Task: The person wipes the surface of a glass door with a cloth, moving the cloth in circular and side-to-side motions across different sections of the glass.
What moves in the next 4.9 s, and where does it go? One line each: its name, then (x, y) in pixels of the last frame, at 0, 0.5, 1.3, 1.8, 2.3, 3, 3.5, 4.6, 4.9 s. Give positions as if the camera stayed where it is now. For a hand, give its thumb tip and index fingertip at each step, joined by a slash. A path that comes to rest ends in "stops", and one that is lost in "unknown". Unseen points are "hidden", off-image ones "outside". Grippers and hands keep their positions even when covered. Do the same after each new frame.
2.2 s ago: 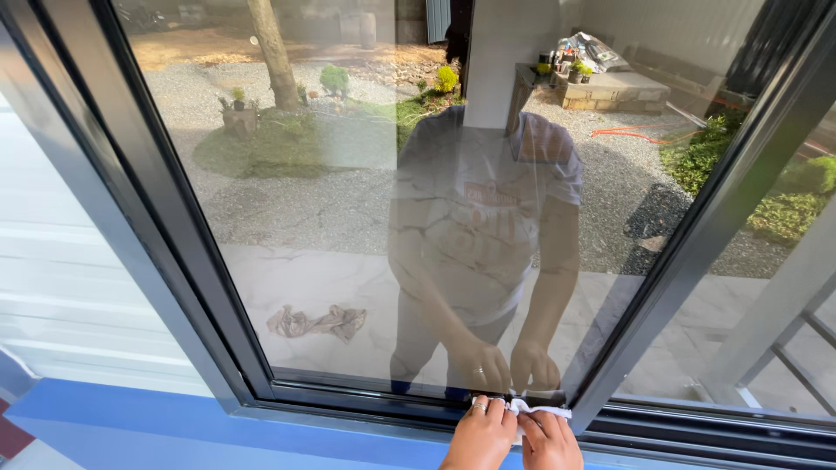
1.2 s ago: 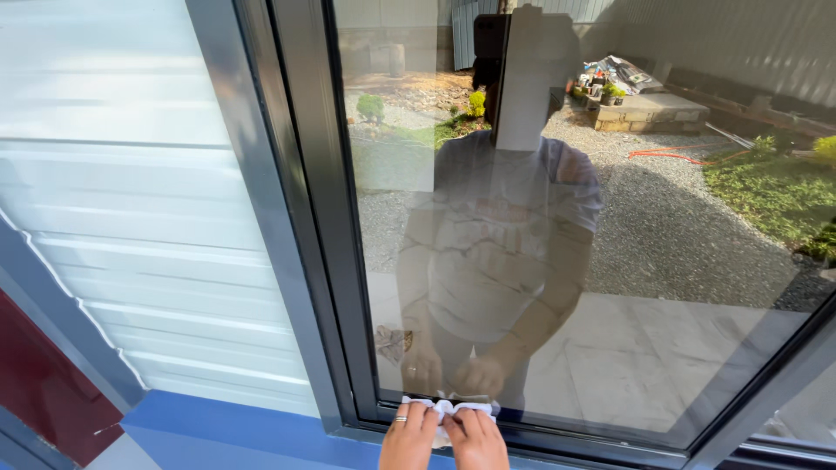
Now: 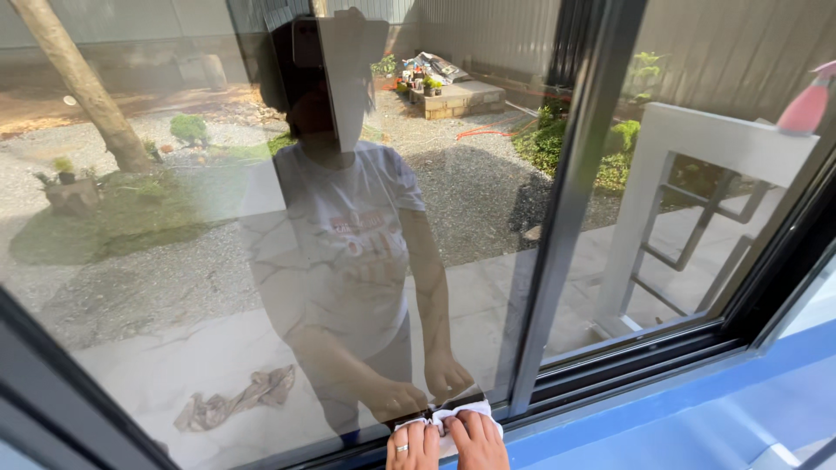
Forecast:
white cloth: (444, 426) (460, 414) (449, 319) (447, 197) outside outside (425, 144) (435, 378) (433, 381)
left hand: (438, 428)/(434, 435) (455, 421)/(450, 424) (430, 350)/(432, 316) (409, 234)/(419, 174) (353, 34)/outside outside (465, 192)/(431, 90) (441, 382)/(441, 367) (444, 402)/(435, 365)
right hand: (443, 438)/(444, 419) (454, 415)/(462, 417) (444, 352)/(451, 307) (433, 239)/(446, 164) (394, 34)/outside outside (413, 186)/(422, 92) (434, 376)/(436, 369) (430, 410)/(436, 369)

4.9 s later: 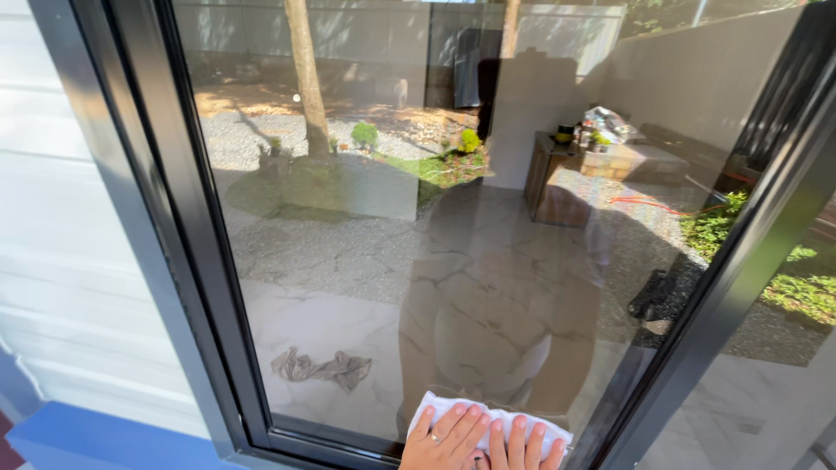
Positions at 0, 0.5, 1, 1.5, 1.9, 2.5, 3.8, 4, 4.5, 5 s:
white cloth: (489, 431) (456, 398) (371, 363) (348, 371) (356, 364) (477, 343) (549, 350) (506, 300) (384, 285) (353, 368)
left hand: (492, 459)/(495, 416) (444, 412)/(456, 381) (361, 379)/(358, 343) (336, 386)/(333, 352) (347, 382)/(338, 341) (467, 355)/(474, 310) (544, 362)/(569, 323) (493, 310)/(511, 262) (367, 297)/(363, 251) (343, 381)/(345, 344)
right hand: (476, 459)/(496, 421) (453, 421)/(470, 388) (368, 386)/(374, 349) (345, 389)/(344, 356) (355, 385)/(360, 351) (476, 365)/(500, 326) (544, 371)/(588, 341) (498, 319)/(535, 275) (378, 304)/(387, 256) (361, 392)/(359, 356)

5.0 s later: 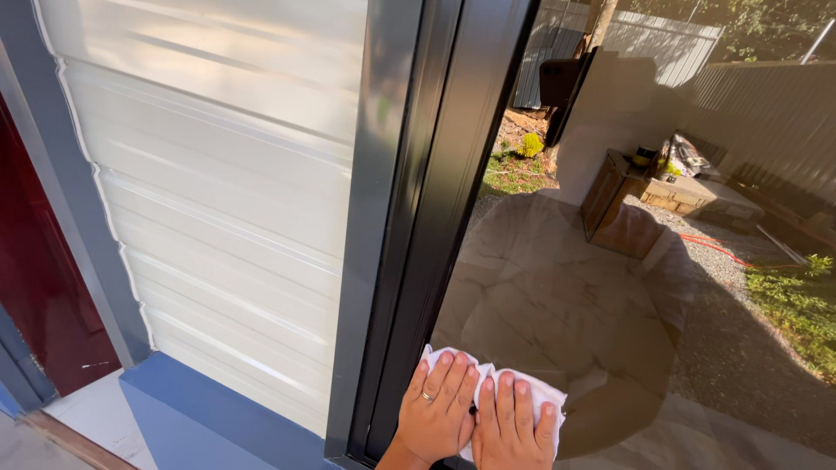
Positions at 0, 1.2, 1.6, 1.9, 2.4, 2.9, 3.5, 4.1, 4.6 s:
white cloth: (483, 398) outside (626, 469) (799, 446) outside (696, 245) (520, 326) (518, 316) (596, 103)
left hand: (472, 410)/(481, 370) outside/(536, 462) outside/(642, 450) (821, 469)/outside outside (659, 250)/(705, 182) (498, 345)/(501, 295) (499, 321)/(498, 269) (533, 125)/outside
right hand: (484, 425)/(489, 386) outside outside/(640, 466) outside outside (678, 273)/(735, 203) (506, 362)/(510, 314) (510, 336)/(515, 286) (580, 120)/(618, 17)

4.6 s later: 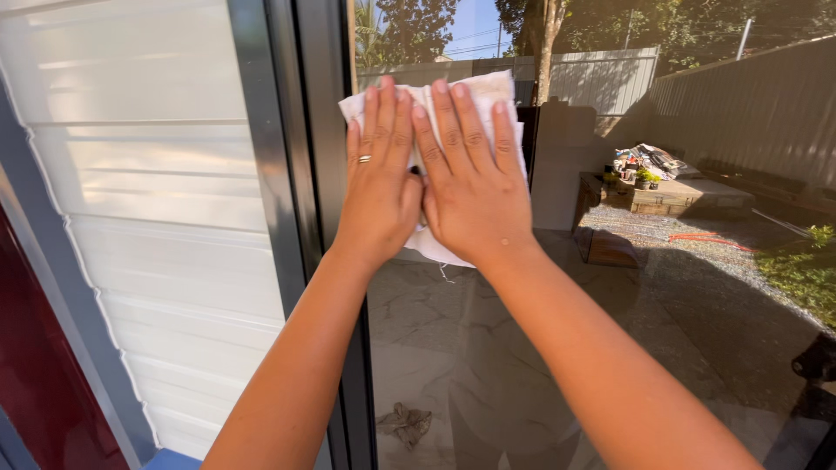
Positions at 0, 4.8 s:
white cloth: (434, 163) (552, 151)
left hand: (404, 185)/(406, 102) (640, 149)/(544, 60)
right hand: (425, 177)/(416, 111) outside/(750, 367)

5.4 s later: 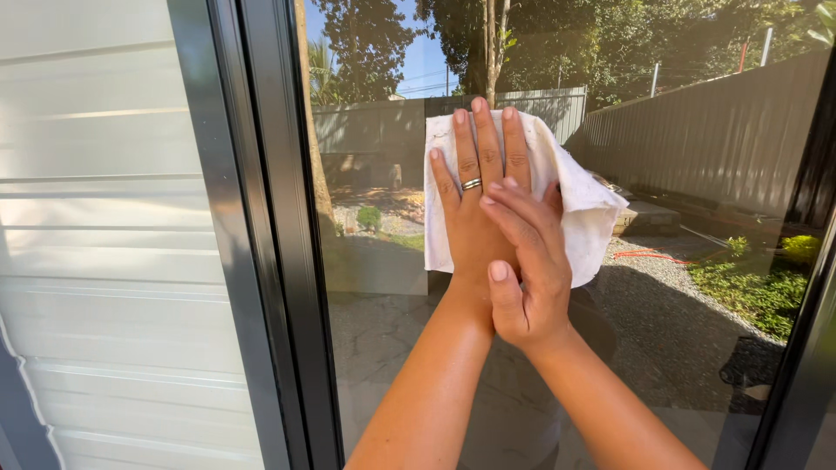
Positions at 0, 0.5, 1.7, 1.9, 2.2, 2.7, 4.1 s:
white cloth: (516, 193) (533, 183) (787, 166) (739, 152) (673, 146) (530, 150) (427, 387)
left hand: (551, 179)/(510, 119) (536, 167)/(528, 105) (808, 144)/outside (770, 129)/(813, 73) (712, 137)/(722, 62) (547, 146)/(533, 81) (432, 386)/(417, 347)
right hand: (504, 267)/(490, 208) (552, 182)/(544, 127) (805, 188)/(830, 127) (733, 185)/(808, 110) (645, 188)/(731, 85) (464, 180)/(536, 70) (392, 459)/(432, 373)

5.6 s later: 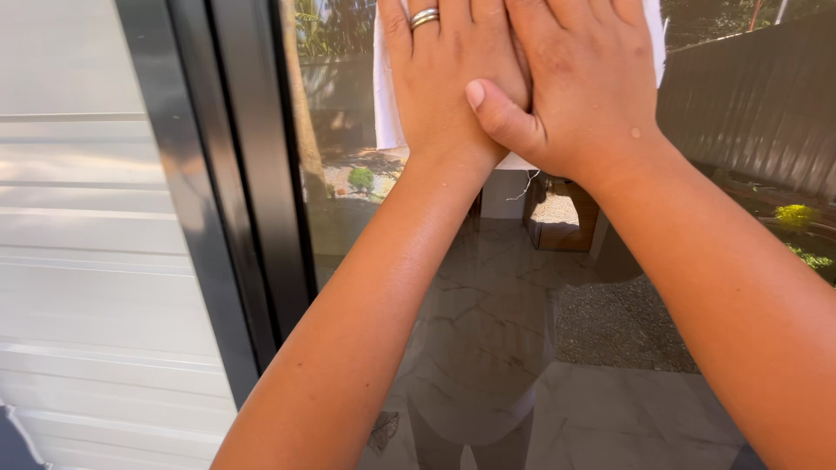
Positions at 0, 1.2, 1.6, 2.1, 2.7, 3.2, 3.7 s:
white cloth: (516, 59) outside (820, 54) (631, 58) (424, 119) (415, 150) (430, 143)
left hand: (512, 27)/outside outside (834, 33)/outside (617, 38)/outside (425, 115)/(389, 36) (417, 136)/(380, 66) (428, 120)/(389, 57)
right hand: (470, 86)/(500, 8) outside (771, 103)/outside (545, 112)/outside (354, 194)/(400, 54) (358, 219)/(389, 87) (385, 205)/(411, 79)

